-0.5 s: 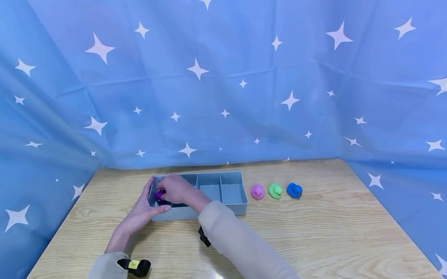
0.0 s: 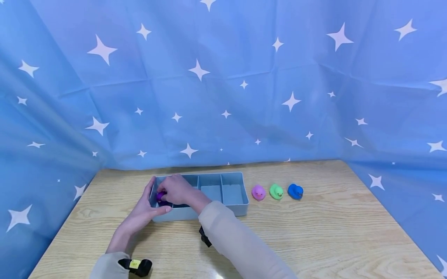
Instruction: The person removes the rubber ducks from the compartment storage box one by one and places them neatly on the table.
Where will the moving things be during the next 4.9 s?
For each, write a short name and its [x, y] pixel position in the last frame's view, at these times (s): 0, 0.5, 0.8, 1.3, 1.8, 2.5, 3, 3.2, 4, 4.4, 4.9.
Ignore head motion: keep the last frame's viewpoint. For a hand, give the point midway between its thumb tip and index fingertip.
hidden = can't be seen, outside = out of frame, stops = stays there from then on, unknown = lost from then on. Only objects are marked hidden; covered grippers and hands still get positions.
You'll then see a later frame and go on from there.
purple rubber duck: [161, 196] [161, 195] [163, 192] [167, 187] [176, 186] [206, 178] [227, 176] [235, 176] [273, 175] [292, 174] [308, 181]
right hand: [163, 197] [163, 195] [166, 190] [172, 185] [182, 185] [213, 178] [236, 175] [243, 175] [281, 175] [301, 173] [315, 179]

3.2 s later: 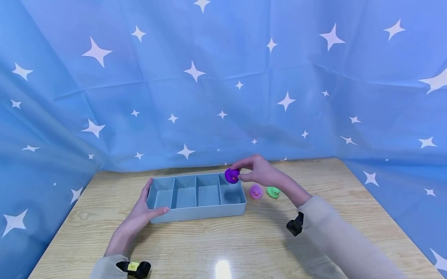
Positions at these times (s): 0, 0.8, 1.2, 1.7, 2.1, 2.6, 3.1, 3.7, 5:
purple rubber duck: [232, 176] [269, 174] [288, 173] [304, 180] [307, 184] [307, 187] stops
right hand: [240, 175] [277, 173] [297, 171] [311, 177] [315, 183] [315, 187] [317, 188] [318, 187] [317, 178]

